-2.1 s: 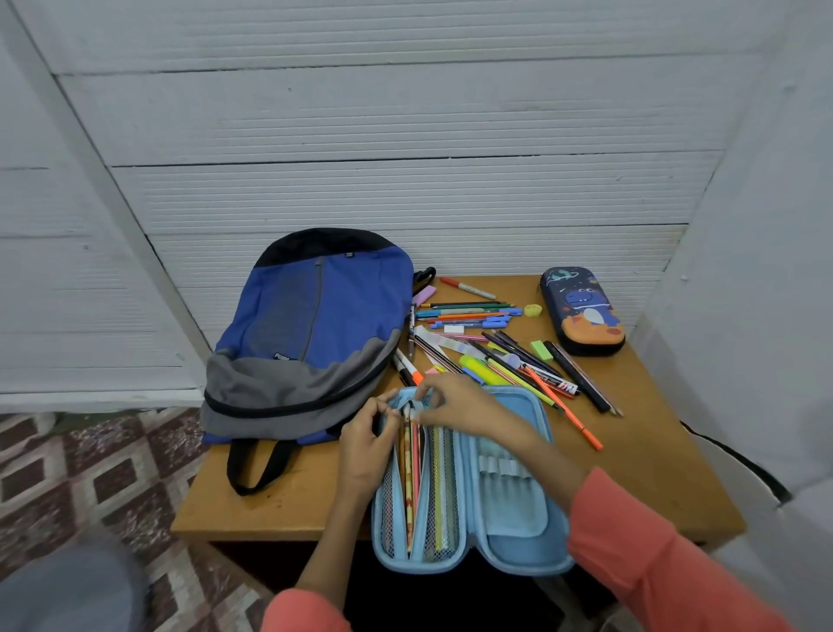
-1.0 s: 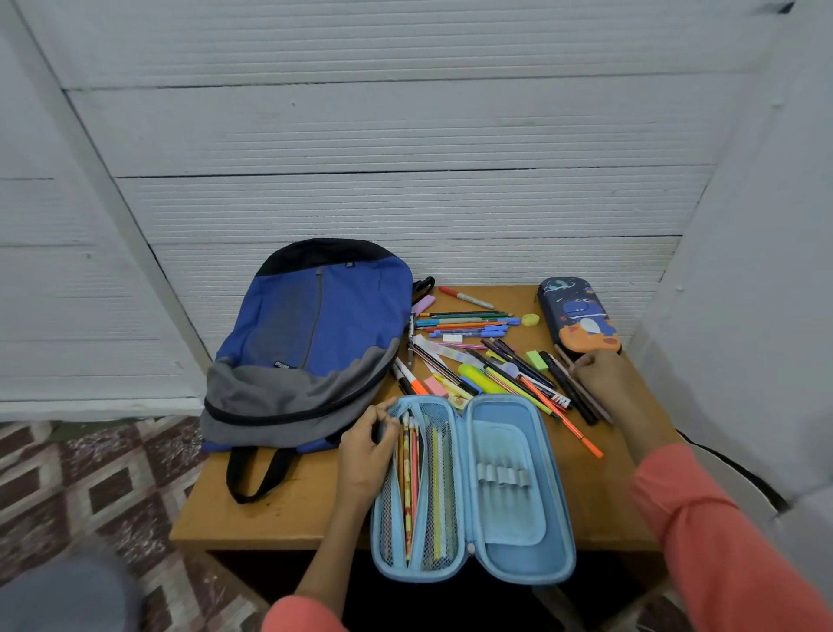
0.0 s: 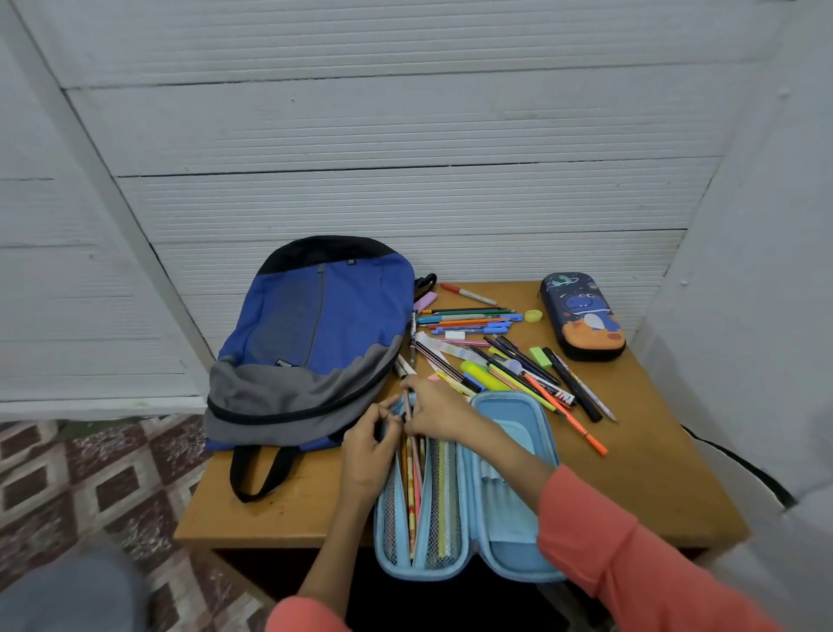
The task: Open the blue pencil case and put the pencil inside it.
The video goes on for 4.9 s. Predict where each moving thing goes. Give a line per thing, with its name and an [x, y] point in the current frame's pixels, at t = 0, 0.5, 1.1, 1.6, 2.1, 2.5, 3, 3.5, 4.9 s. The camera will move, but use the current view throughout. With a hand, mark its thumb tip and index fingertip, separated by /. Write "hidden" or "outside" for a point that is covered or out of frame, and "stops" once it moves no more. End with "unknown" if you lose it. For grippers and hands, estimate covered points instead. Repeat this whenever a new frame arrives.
pale pink pencil: [413, 446] [418, 486] hidden hidden hidden hidden hidden hidden hidden
white patterned pencil: [588, 391] [588, 391] [588, 391] [557, 358] [525, 324] [418, 386] [412, 450] [416, 469] [402, 450]
right hand: [398, 427]/[397, 388] [415, 461]/[412, 416] [468, 380]/[464, 374] [588, 378]/[575, 374] [523, 344]/[536, 298] [418, 396]/[415, 334] [407, 437]/[399, 387] [405, 468]/[401, 406] [408, 406]/[423, 396]

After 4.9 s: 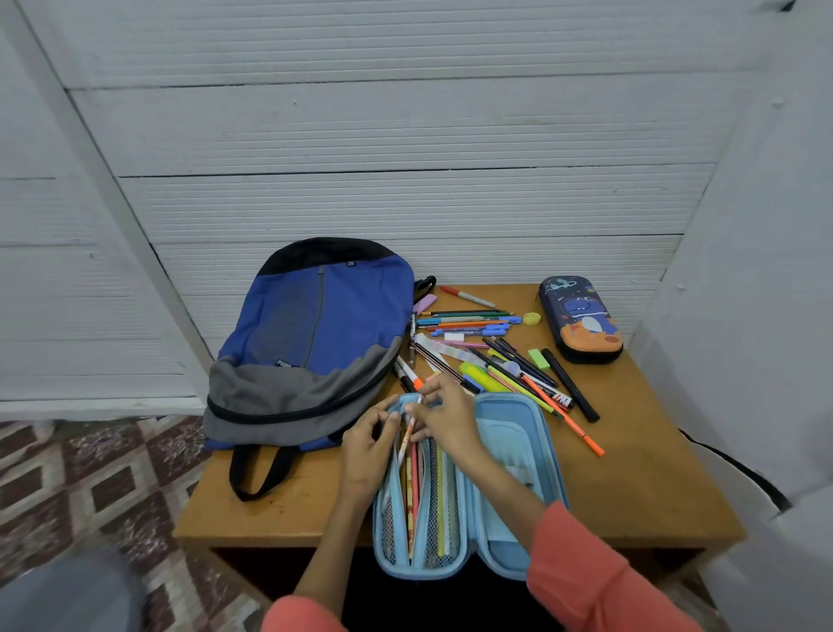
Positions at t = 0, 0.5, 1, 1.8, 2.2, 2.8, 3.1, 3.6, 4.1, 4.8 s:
orange pencil: [465, 324] [465, 324] [465, 324] [465, 324] [465, 324] [465, 324] [465, 324] [471, 326] [480, 306] [406, 456]
right hand: [408, 406]/[422, 396] [405, 419]/[410, 395] [402, 415]/[406, 389] [402, 444]/[402, 422] [397, 444]/[402, 428] [431, 385]/[430, 378] [521, 327]/[518, 326] [509, 325]/[499, 321] [494, 297]/[496, 291] [403, 420]/[408, 406]

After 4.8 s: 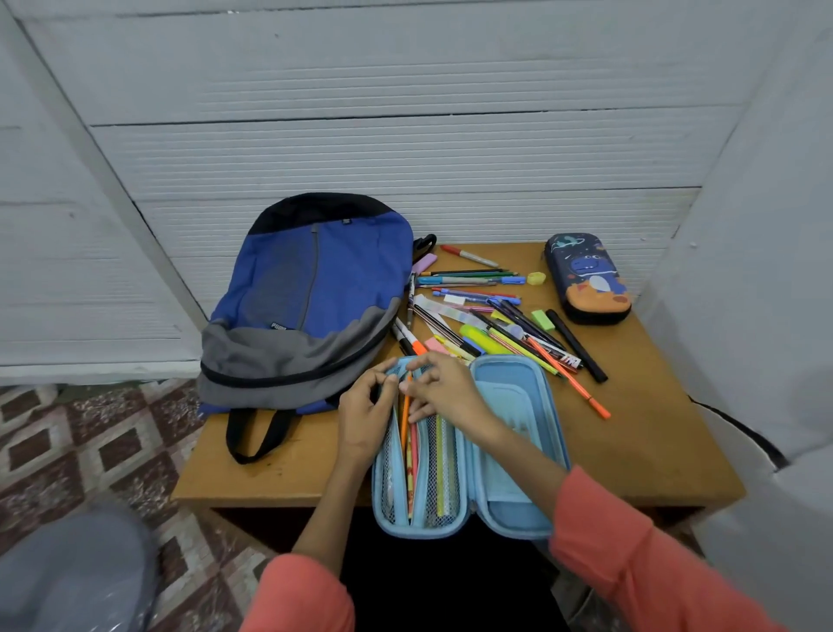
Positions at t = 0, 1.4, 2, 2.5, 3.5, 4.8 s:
lilac highlighter: [424, 263] [424, 263] [424, 263] [424, 263] [417, 282] [409, 422]
left hand: [391, 378]/[398, 387] [408, 383]/[395, 397] [408, 384]/[396, 397] [402, 381]/[394, 393] [400, 380]/[395, 392] [393, 380]/[397, 390]
right hand: [402, 384]/[407, 370] [451, 355]/[448, 351] [473, 349]/[483, 357] [460, 287]/[461, 280] [435, 276]/[425, 267] [405, 418]/[400, 375]

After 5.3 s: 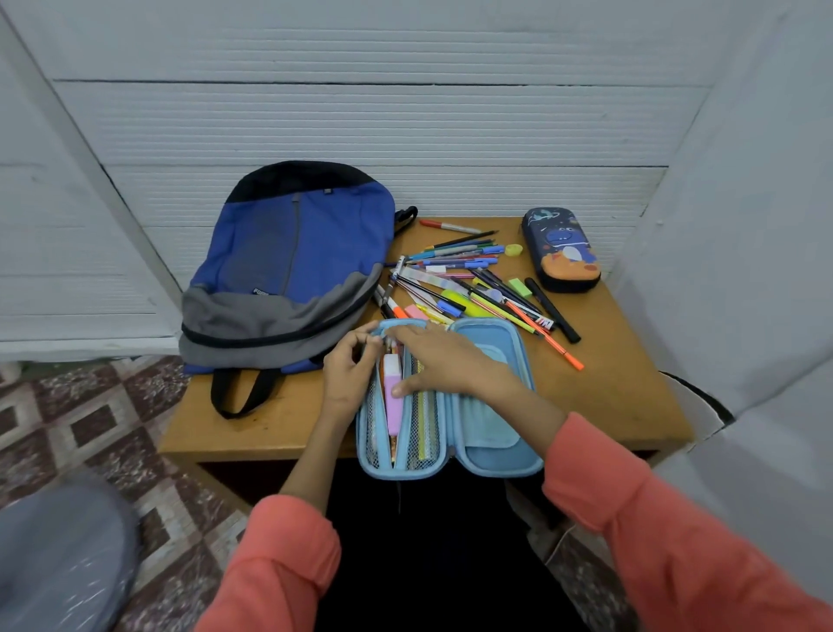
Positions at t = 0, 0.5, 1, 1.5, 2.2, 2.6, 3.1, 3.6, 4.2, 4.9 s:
left hand: [375, 341]/[382, 342] [392, 357]/[379, 350] [393, 350]/[379, 340] [394, 351]/[379, 338] [395, 355]/[378, 335] [397, 354]/[375, 334] [368, 350]/[378, 343] [384, 351]/[387, 349] [388, 350]/[390, 338] [367, 361]/[391, 342]
right hand: [389, 390]/[387, 335] [406, 352]/[392, 347] [403, 321]/[399, 324] [389, 323]/[394, 325] [379, 332]/[394, 318] [371, 327]/[393, 322] [385, 344]/[393, 344] [386, 347]/[391, 348] [389, 349]/[395, 346] [384, 380]/[394, 348]

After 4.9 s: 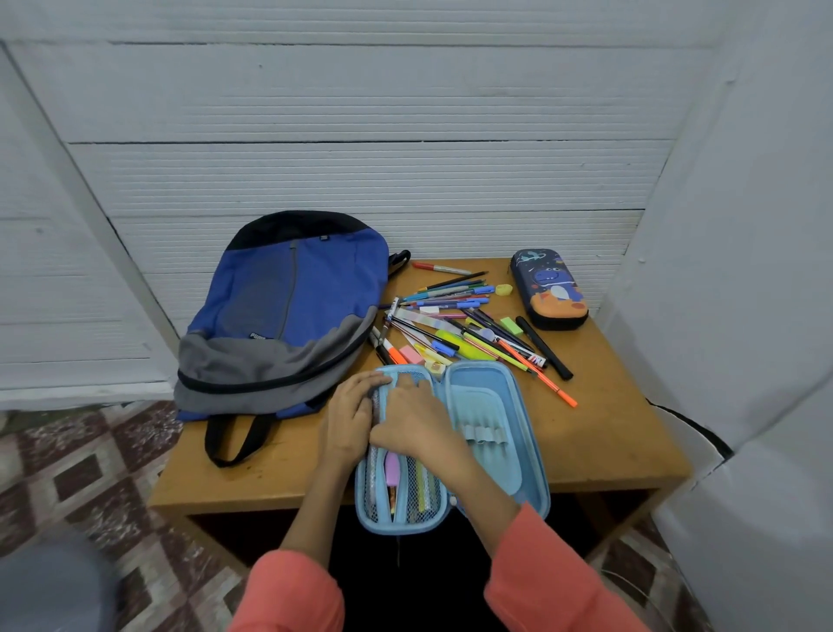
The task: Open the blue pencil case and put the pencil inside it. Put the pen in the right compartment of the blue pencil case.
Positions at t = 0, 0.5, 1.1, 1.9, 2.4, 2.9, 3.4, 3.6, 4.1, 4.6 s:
light blue pencil case: [449, 447] [447, 447] [446, 448] [425, 460] stops
left hand: [363, 403]/[387, 383] [363, 398]/[389, 380] [374, 393]/[384, 373] stops
right hand: [380, 423]/[389, 390] [378, 565]/[398, 528] [385, 466]/[408, 407] [365, 474]/[387, 460] [364, 476]/[388, 417] [527, 365]/[523, 352] [529, 377]/[529, 366] [530, 376]/[530, 366] [549, 351]/[548, 346] [517, 318]/[517, 321]

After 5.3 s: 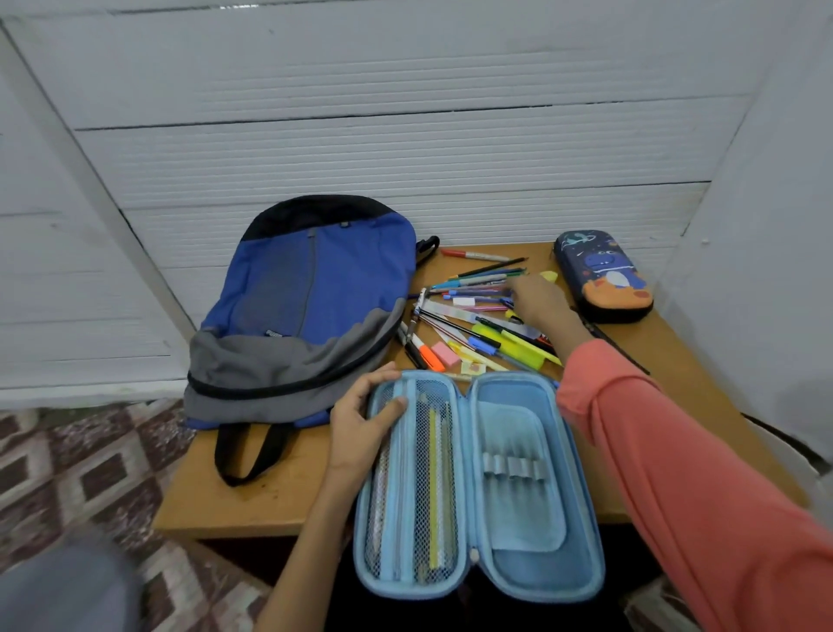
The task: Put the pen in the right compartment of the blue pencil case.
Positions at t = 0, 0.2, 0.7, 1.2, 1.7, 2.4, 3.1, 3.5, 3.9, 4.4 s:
blue ballpoint pen: [479, 295] [483, 291] [492, 283] [504, 278] [486, 259] [494, 390] [487, 466] [489, 476] stops
right hand: [523, 293]/[508, 286] [525, 294]/[523, 294] [514, 279]/[510, 274] [519, 275]/[521, 269] [518, 240]/[522, 231] [499, 343]/[500, 332] [481, 417]/[479, 402] [483, 380]/[484, 377] [496, 355]/[491, 339] [499, 351]/[488, 343]

